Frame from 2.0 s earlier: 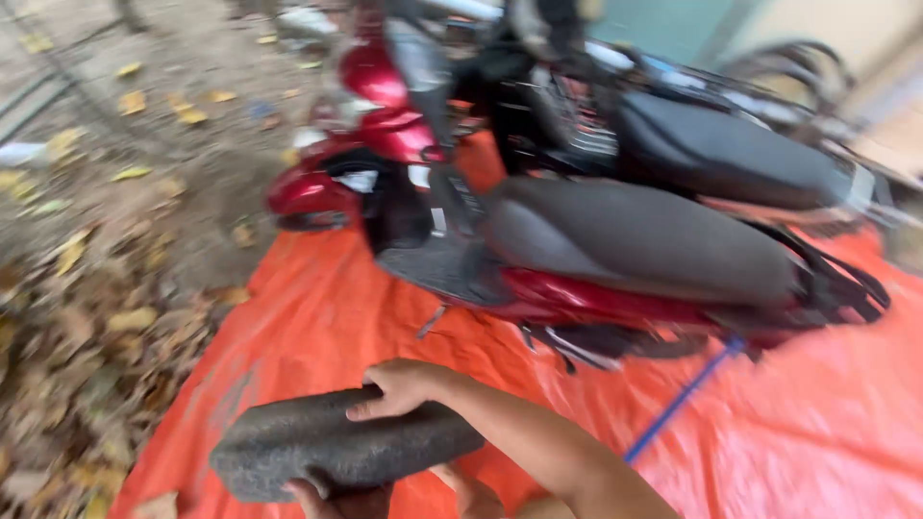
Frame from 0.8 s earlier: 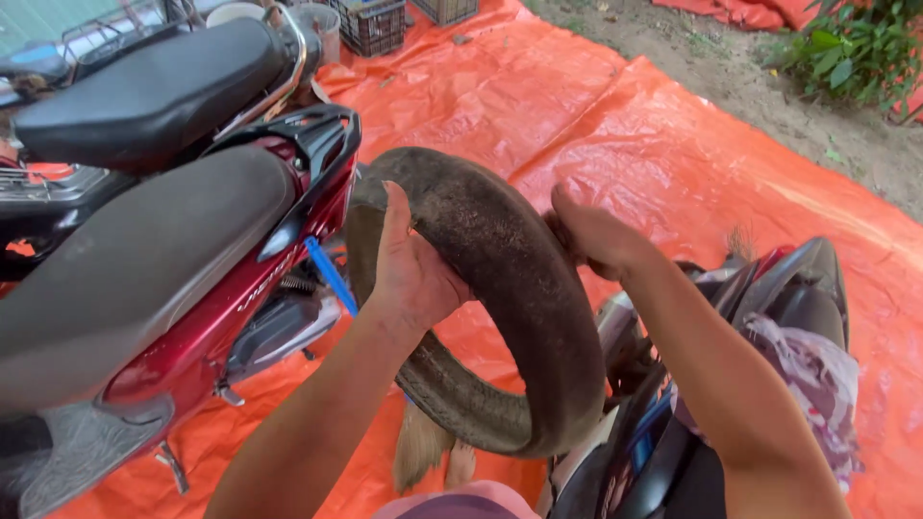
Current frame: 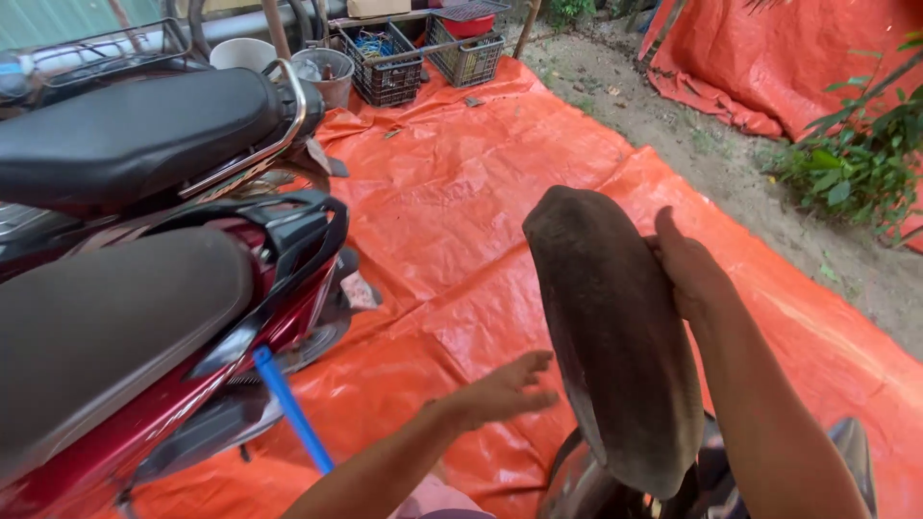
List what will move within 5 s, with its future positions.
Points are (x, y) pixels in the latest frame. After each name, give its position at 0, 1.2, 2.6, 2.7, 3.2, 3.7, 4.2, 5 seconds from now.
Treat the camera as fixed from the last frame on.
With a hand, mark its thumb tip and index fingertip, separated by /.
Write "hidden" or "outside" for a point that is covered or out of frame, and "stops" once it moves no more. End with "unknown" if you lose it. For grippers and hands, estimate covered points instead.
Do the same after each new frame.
worn black scooter tire: (613, 339) (529, 79) outside outside outside outside outside outside
left hand: (551, 385)/(548, 351) outside/(532, 27) outside outside outside outside outside outside
right hand: (665, 211)/(625, 250) (565, 19)/(542, 47) outside outside outside outside outside outside

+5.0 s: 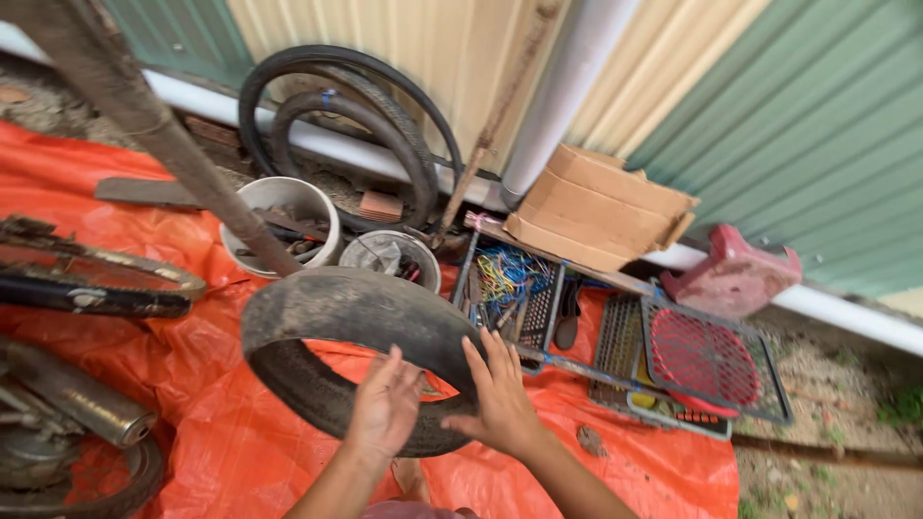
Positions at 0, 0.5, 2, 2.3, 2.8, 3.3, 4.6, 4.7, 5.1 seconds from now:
worn black scooter tire: (368, 353) (449, 276) (352, 162) (359, 168) (363, 172) (364, 170) (350, 161) stops
left hand: (389, 350)/(390, 364) (393, 219)/(414, 211) (337, 71)/(349, 81) (350, 91)/(353, 102) (362, 86)/(366, 95) (358, 92)/(357, 114) (346, 126)/(376, 141) (331, 125)/(372, 127) (305, 336)/(277, 307)
right hand: (447, 424)/(469, 338) (521, 344)/(556, 278) (409, 167)/(433, 122) (408, 168)/(434, 128) (417, 166)/(437, 127) (416, 166)/(433, 125) (366, 158)/(364, 107) (360, 187)/(364, 150) (286, 198)/(225, 269)

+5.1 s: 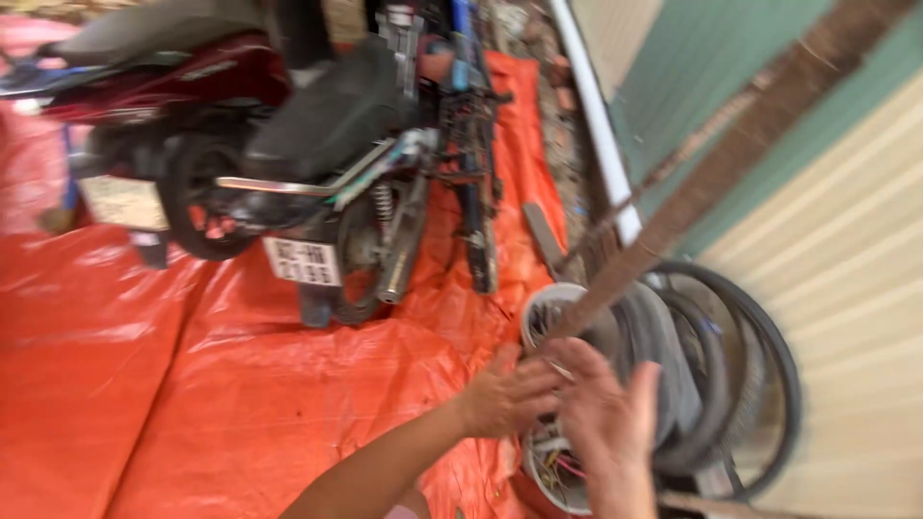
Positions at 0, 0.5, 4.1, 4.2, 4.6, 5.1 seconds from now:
left hand: (536, 417)/(556, 386) (211, 348)/(282, 335) unknown
right hand: (670, 368)/(580, 343) (294, 396)/(314, 357) outside outside outside outside

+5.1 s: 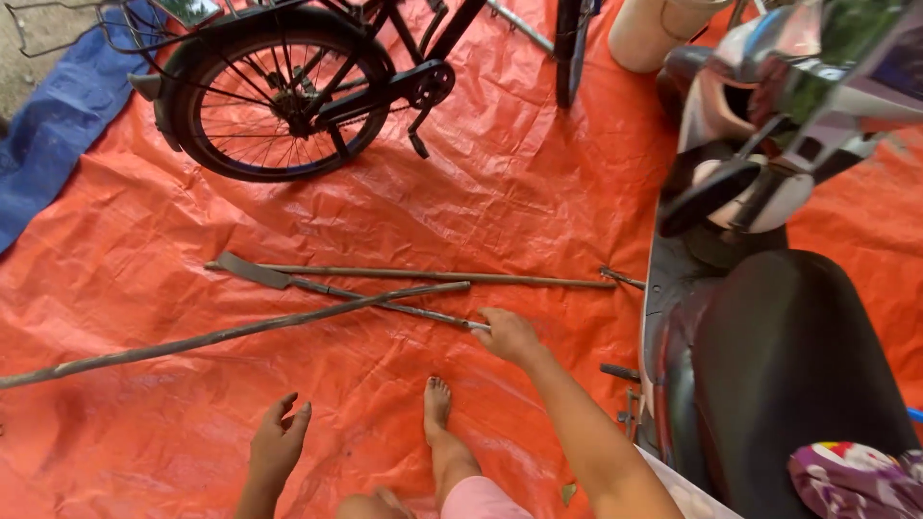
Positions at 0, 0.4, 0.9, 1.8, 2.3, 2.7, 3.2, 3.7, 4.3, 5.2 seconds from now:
long wooden-handled metal rake: (180, 346) (180, 346) (224, 341) (275, 362) (449, 406) (418, 443) outside outside outside outside
left hand: (311, 407)/(296, 395) (293, 359)/(296, 364) (289, 349)/(293, 354) unknown
right hand: (476, 329)/(482, 306) (417, 307)/(424, 295) (378, 303)/(380, 289) (346, 337)/(353, 320) (441, 415)/(452, 413) (432, 499)/(454, 482) outside outside outside outside

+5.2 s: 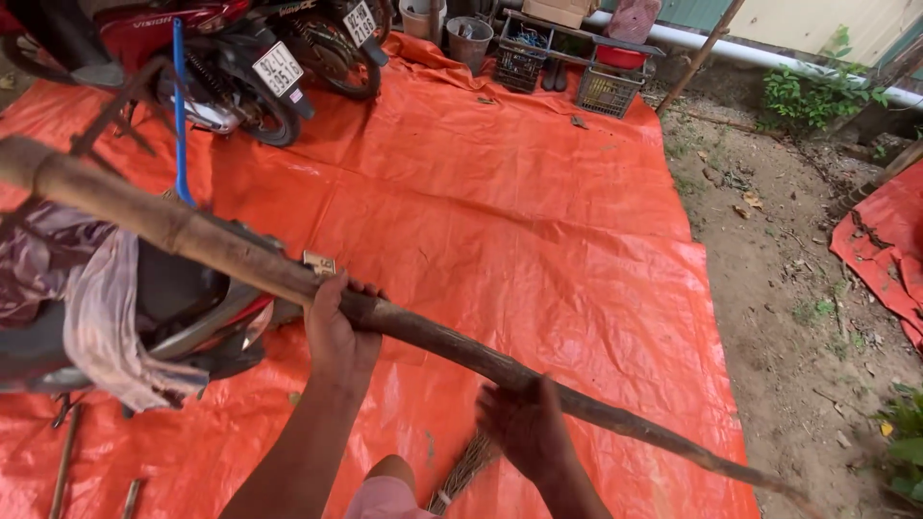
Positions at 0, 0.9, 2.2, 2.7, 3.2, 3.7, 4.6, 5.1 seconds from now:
long wooden-handled metal rake: (425, 334) (389, 9) outside outside outside outside outside outside
left hand: (339, 276)/(340, 282) (380, 15)/(385, 23) outside outside outside outside outside outside
right hand: (550, 382)/(507, 384) (426, 130)/(437, 122) (510, 17)/(510, 10) outside outside outside outside outside

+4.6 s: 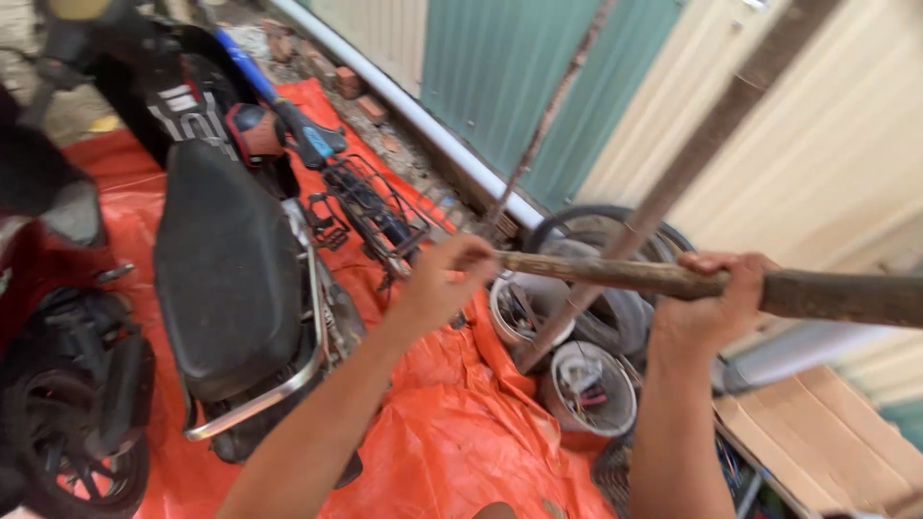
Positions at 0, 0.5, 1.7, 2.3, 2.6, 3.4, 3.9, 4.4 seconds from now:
long wooden-handled metal rake: (649, 278) (722, 156) (527, 3) (500, 4) (513, 8) (539, 28) (538, 36) (518, 61)
left hand: (492, 264)/(492, 253) (707, 231)/(713, 134) (506, 97)/(499, 89) (486, 93)/(477, 85) (481, 106)/(475, 92) (502, 103)/(496, 93) (503, 106)/(496, 94) (456, 122)/(445, 113)
right hand: (754, 259)/(740, 266) (644, 172)/(641, 168) (528, 2)/outside (499, 8)/(510, 4) (501, 24)/(510, 23) (535, 38)/(552, 27) (541, 47)/(557, 38) (534, 105)/(546, 97)

